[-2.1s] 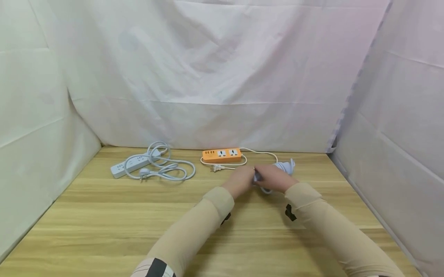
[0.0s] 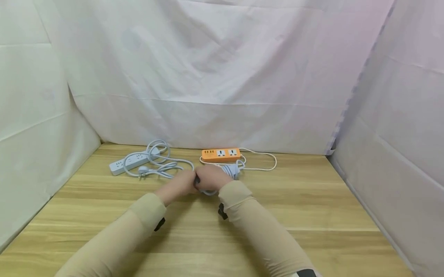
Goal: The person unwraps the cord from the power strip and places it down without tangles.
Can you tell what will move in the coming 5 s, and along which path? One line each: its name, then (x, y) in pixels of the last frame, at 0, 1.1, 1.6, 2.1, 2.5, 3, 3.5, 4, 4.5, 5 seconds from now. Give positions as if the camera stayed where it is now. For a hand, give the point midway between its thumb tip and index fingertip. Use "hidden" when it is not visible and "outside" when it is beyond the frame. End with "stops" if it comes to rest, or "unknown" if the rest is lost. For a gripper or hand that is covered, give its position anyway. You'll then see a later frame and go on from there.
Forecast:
white power strip with wrapped cord: (217, 175) (212, 180) (211, 180) (214, 178) (215, 169) (216, 170) (216, 172) (216, 173) (210, 172) (202, 166)
left hand: (198, 190) (202, 185) (208, 186) (210, 182) (210, 175) (210, 178) (210, 180) (212, 180) (204, 179) (194, 172)
right hand: (198, 183) (201, 185) (204, 187) (206, 185) (205, 179) (207, 181) (209, 183) (210, 187) (215, 186) (228, 191)

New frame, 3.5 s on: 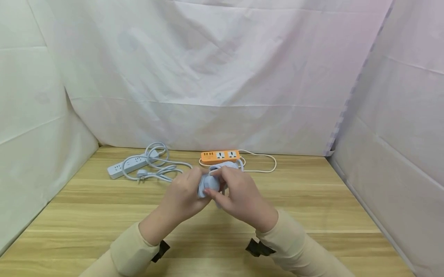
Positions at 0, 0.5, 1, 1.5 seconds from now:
white power strip with wrapped cord: (216, 175) (215, 177) (210, 175) (202, 169)
left hand: (210, 183) (212, 183) (204, 182) (194, 175)
right hand: (209, 187) (210, 190) (215, 190) (228, 194)

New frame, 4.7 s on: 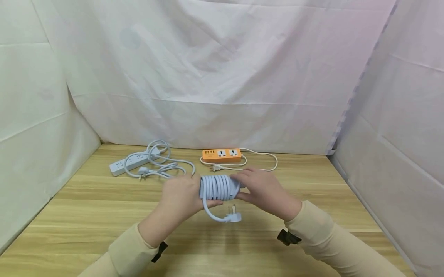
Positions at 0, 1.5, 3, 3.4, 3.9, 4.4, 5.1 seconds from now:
white power strip with wrapped cord: (210, 188) (206, 183) (207, 187) (203, 181) (198, 181) (197, 185) (200, 196)
left hand: (207, 198) (201, 191) (201, 189) (196, 185) (191, 185) (190, 189) (194, 198)
right hand: (233, 190) (214, 204) (252, 188) (255, 197) (259, 195) (264, 174) (273, 160)

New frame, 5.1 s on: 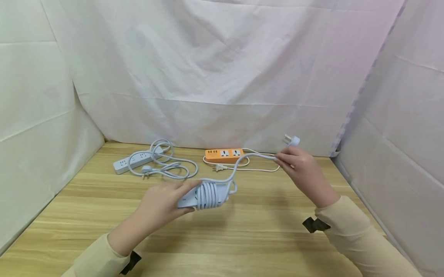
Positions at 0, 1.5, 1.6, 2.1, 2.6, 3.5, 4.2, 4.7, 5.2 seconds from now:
white power strip with wrapped cord: (203, 195) (212, 183) (212, 183) (213, 178) (212, 173) (215, 168) (206, 174) (208, 186) (209, 191)
left hand: (197, 197) (207, 186) (208, 185) (208, 180) (207, 176) (208, 171) (200, 176) (199, 186) (202, 193)
right hand: (277, 161) (252, 186) (251, 186) (251, 183) (237, 193) (215, 191) (223, 186) (229, 179) (237, 173)

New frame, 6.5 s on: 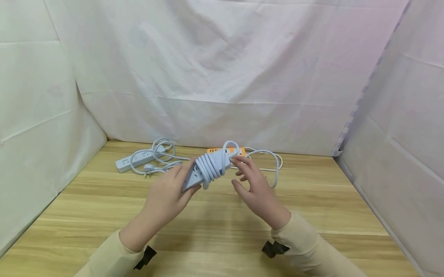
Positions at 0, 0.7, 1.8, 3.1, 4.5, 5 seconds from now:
white power strip with wrapped cord: (206, 169) (209, 159) (203, 171) (209, 186) (218, 172) (219, 170)
left hand: (198, 174) (201, 163) (196, 173) (204, 191) (213, 176) (213, 174)
right hand: (232, 173) (214, 188) (233, 177) (239, 163) (201, 193) (203, 192)

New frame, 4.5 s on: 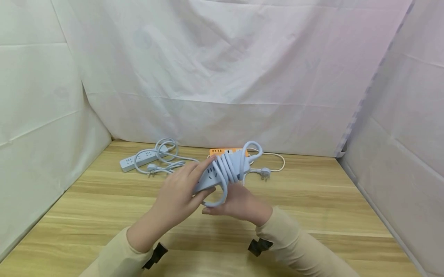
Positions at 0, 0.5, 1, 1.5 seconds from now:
white power strip with wrapped cord: (221, 172) (221, 169) (209, 159) (206, 164)
left hand: (215, 175) (215, 173) (201, 164) (198, 166)
right hand: (204, 192) (205, 191) (217, 196) (225, 187)

